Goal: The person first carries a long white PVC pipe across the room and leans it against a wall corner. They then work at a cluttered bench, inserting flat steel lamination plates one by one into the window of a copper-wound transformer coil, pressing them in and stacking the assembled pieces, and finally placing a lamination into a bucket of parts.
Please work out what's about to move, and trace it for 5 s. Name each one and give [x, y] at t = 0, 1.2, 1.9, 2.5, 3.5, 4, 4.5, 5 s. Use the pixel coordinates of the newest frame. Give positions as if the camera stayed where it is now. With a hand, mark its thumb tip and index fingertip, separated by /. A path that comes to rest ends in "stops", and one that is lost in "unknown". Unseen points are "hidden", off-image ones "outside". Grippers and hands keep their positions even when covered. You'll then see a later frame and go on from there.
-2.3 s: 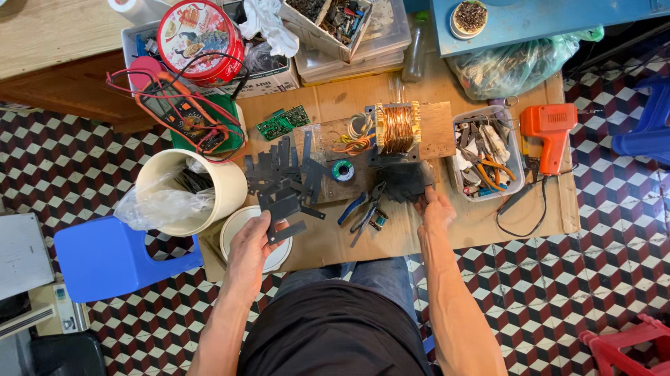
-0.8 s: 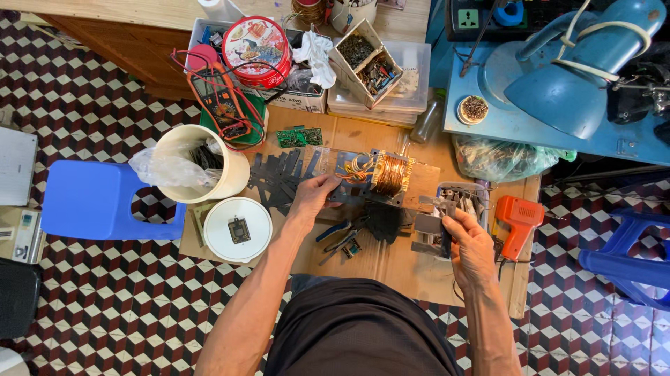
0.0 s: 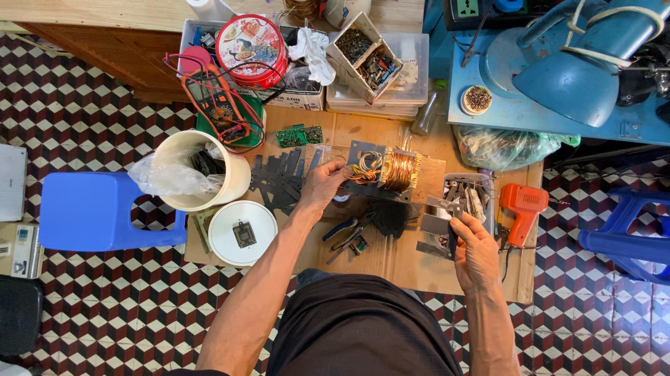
E-shaped steel lamination plate: [438, 227] [418, 187] hidden hidden hidden hidden hidden hidden
stack of dark E-shaped laminations: [390, 217] [390, 217] [390, 217] [390, 217] [409, 238] [412, 259] [408, 262] [397, 253]
blue-handled pliers: [347, 231] [347, 231] [347, 231] [347, 231] [349, 238] [326, 234] stops
left hand: [353, 170]/[353, 168] [364, 184]/[358, 177] [368, 202]/[363, 200] [324, 216]/[323, 195] [361, 280]/[370, 260] [344, 281]/[344, 269] [393, 276]/[398, 253] [359, 251]/[362, 249]
right hand: [457, 222]/[453, 212] [436, 183]/[433, 173] [412, 194]/[414, 171] [406, 226]/[403, 235] [415, 241]/[414, 242] [413, 266]/[424, 271] [411, 272]/[410, 268] [424, 290]/[421, 283]

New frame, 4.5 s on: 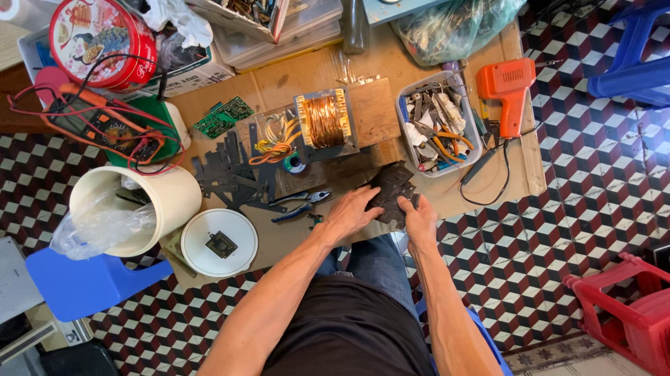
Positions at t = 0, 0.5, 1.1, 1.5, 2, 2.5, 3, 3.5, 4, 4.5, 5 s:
E-shaped steel lamination plate: hidden [353, 192] [325, 209] [309, 209] [264, 177] [268, 124] [280, 110] [280, 109] [286, 113] [300, 112] hidden
E-shaped steel lamination plate: hidden [408, 215] [410, 202] [418, 190] [414, 141] [394, 122] [367, 97] [366, 92] [365, 95] [360, 98] [359, 102]
stack of dark E-shaped laminations: [390, 191] [375, 187] stops
left hand: [381, 211]/[378, 185] [336, 201]/[340, 196] [313, 208]/[319, 208] [291, 206]/[302, 202] [264, 194]/[260, 184] [254, 124]/[255, 114] [263, 108]/[263, 103] [267, 109]/[265, 103] [275, 118]/[271, 103] [292, 119]/[286, 106] [304, 136]/[304, 143]
right hand: [400, 199]/[398, 194] [421, 210]/[416, 204] [433, 207]/[426, 204] [450, 194]/[438, 193] [443, 139]/[450, 120] [412, 108]/[418, 87] [386, 82]/[389, 51] [382, 76]/[383, 48] [382, 77]/[383, 52] [372, 78]/[371, 54] [372, 84]/[369, 63]

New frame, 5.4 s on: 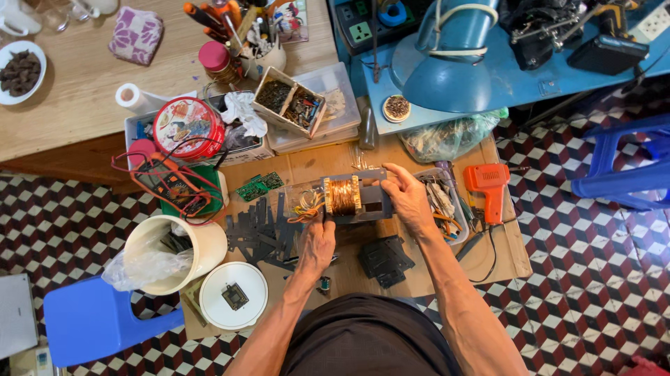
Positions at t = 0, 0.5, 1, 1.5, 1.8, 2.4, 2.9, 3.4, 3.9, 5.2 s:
E-shaped steel lamination plate: [373, 195] [367, 207] [357, 201] hidden hidden hidden hidden hidden hidden hidden
E-shaped steel lamination plate: hidden hidden hidden hidden hidden hidden hidden [382, 263] [339, 288] [307, 281]
left hand: [328, 221]/[327, 226] [326, 229]/[320, 219] [325, 231]/[327, 229] [308, 235]/[313, 236] [298, 272]/[291, 250] [352, 292]/[350, 272] [350, 298]/[349, 278] [341, 307]/[340, 289] [334, 281]/[342, 281] [296, 283]/[306, 285]
right hand: [384, 183]/[383, 167] [379, 191]/[377, 176] [365, 203]/[373, 179] [406, 249]/[404, 242] [387, 269]/[411, 255] [407, 266]/[407, 267] [413, 267]/[422, 260] [387, 273]/[396, 268] [369, 284]/[371, 279] [385, 270]/[378, 248]

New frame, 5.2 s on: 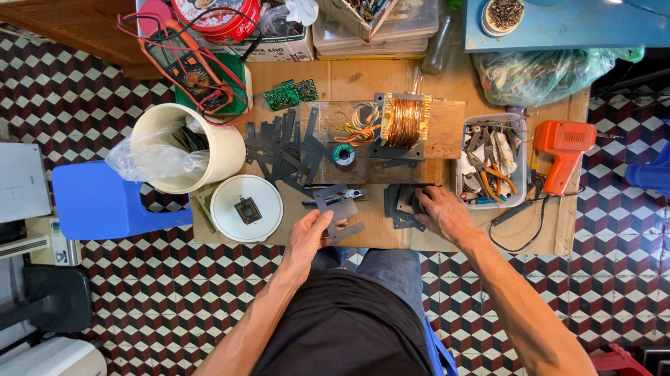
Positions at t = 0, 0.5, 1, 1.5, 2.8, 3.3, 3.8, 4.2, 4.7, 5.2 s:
E-shaped steel lamination plate: [339, 212] [325, 142] [359, 120] [365, 119] hidden hidden hidden hidden hidden hidden
E-shaped steel lamination plate: [410, 202] [441, 203] [465, 157] [447, 127] hidden hidden hidden hidden hidden hidden
E-shaped steel lamination plate: hidden hidden hidden hidden hidden hidden [415, 206] [420, 239] [440, 290] [444, 281]
left hand: [328, 212]/[337, 216] [320, 148]/[327, 149] [345, 121]/[352, 116] [356, 122]/[358, 114] [361, 164]/[358, 157] [312, 211]/[297, 185] [378, 214]/[374, 203] [414, 231]/[420, 239] [401, 224]/[413, 200] [400, 221]/[401, 203]
right hand: [420, 217]/[419, 192] [457, 202]/[456, 191] [487, 155]/[480, 147] [468, 128]/[463, 117] [447, 178]/[447, 165] [412, 223]/[422, 191] [405, 224]/[426, 205] [437, 247]/[434, 243] [459, 295]/[449, 292] [464, 285]/[456, 281]

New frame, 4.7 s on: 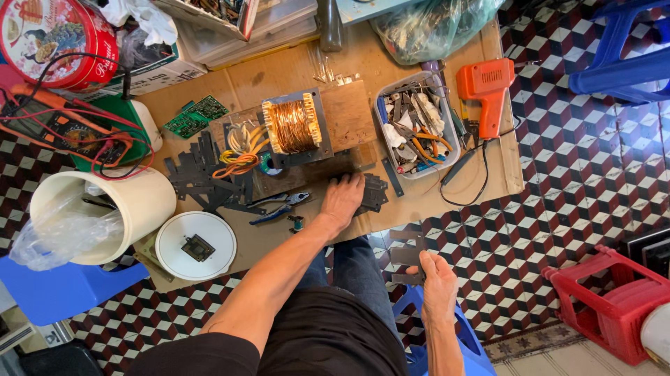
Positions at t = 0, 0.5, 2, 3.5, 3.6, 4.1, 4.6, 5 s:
E-shaped steel lamination plate: [407, 254] [408, 245] [421, 220] [343, 109] [342, 108] [343, 108] [336, 105] [336, 98]
E-shaped steel lamination plate: hidden hidden [362, 192] [256, 123] [254, 120] [254, 123] [249, 122] [252, 110]
left hand: [357, 200]/[362, 173] [355, 197]/[351, 180] [349, 191]/[353, 193] [244, 133]/[249, 120] [243, 131]/[245, 119] [246, 133]/[247, 121] [241, 133]/[245, 127] [243, 117]/[249, 111]
right hand: [425, 253]/[416, 252] [426, 243]/[419, 241] [436, 228]/[431, 222] [363, 109]/[358, 107] [361, 109]/[357, 107] [361, 108]/[356, 107] [353, 103]/[348, 103] [353, 95]/[349, 94]

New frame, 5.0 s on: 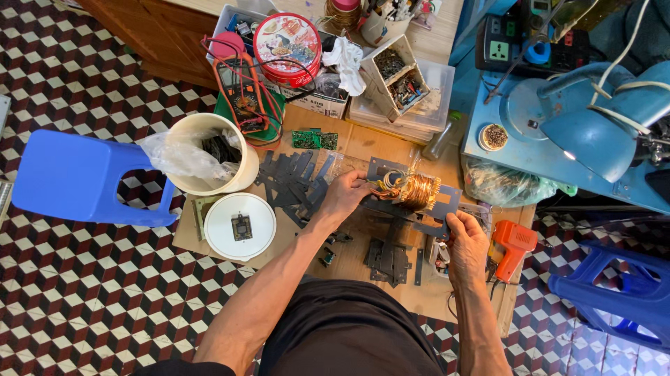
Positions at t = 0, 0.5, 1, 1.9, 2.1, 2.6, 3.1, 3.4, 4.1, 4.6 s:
E-shaped steel lamination plate: [439, 210] [441, 208] [433, 211] [420, 215] [419, 215] hidden hidden hidden hidden hidden
E-shaped steel lamination plate: [381, 183] [387, 189] [391, 194] hidden hidden hidden hidden hidden hidden hidden
stack of dark E-shaped laminations: [387, 261] [387, 261] [387, 261] [387, 261] [387, 261] [387, 261] [388, 273] [380, 271] [399, 289] [382, 265]
left hand: [376, 184]/[375, 180] [383, 197]/[381, 188] [384, 203]/[378, 201] [385, 225]/[380, 215] [383, 223]/[377, 212] [374, 223]/[367, 220] [359, 223]/[357, 210] [317, 250]/[307, 223] [378, 269]/[367, 253] [366, 238]/[365, 244]
right hand: [453, 215]/[448, 212] [453, 214]/[448, 210] [441, 218]/[437, 214] [419, 221]/[422, 216] [418, 218]/[418, 216] [422, 221]/[428, 202] [400, 278]/[413, 278] [386, 277]/[407, 281] [416, 306]/[411, 313] [404, 281]/[401, 279]

